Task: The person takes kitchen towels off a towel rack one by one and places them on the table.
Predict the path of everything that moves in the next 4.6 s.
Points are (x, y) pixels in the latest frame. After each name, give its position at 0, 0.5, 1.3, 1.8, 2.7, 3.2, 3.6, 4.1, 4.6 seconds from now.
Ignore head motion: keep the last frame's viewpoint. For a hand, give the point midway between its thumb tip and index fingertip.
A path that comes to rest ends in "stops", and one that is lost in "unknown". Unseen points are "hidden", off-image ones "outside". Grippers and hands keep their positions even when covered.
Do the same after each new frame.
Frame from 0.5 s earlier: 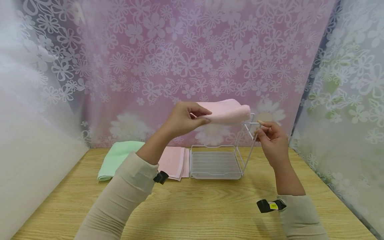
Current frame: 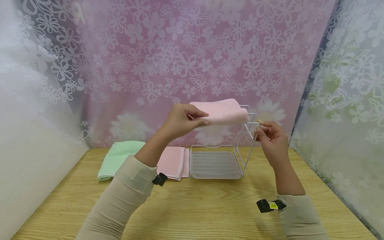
pink kitchen towel: (220, 112) (215, 113) (210, 114) (204, 116) (192, 124) (183, 128) (170, 132) (154, 158) (155, 160)
left hand: (212, 120) (205, 121) (193, 124) (187, 125) (172, 132) (161, 131) (150, 129) (149, 136) (149, 141)

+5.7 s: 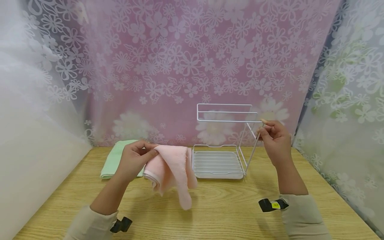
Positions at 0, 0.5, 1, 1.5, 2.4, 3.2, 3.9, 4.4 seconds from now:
pink kitchen towel: (171, 171) (174, 179) (158, 177) (149, 180) (138, 185) (135, 187) (130, 186) (130, 186)
left hand: (162, 151) (165, 160) (148, 162) (138, 167) (124, 174) (126, 176) (118, 176) (115, 178)

